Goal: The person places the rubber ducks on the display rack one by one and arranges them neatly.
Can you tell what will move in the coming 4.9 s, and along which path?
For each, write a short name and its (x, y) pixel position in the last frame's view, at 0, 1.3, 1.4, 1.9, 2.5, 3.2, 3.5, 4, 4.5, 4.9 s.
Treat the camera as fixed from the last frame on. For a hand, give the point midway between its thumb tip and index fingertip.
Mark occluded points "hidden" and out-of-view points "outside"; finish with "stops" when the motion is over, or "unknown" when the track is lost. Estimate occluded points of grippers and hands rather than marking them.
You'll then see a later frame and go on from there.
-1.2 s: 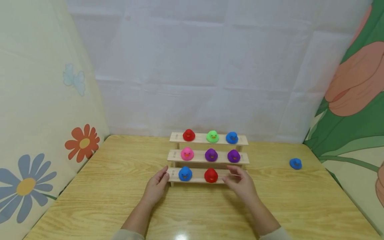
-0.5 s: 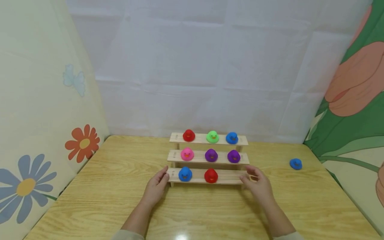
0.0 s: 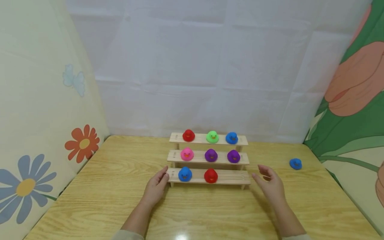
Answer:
right hand: (242, 168) (275, 165) (276, 165) (281, 162) (281, 160) (281, 158) (281, 158) (279, 160) (277, 162) (275, 162)

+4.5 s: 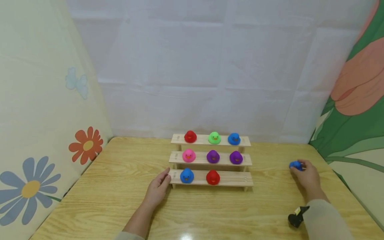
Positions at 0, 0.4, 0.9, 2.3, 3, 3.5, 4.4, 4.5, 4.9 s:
blue rubber duck: (296, 166) (294, 166) (293, 166) (275, 167) (262, 171) (253, 174) (239, 178) stops
right hand: (281, 163) (279, 163) (278, 164) (260, 164) (247, 167) (238, 171) (224, 176) stops

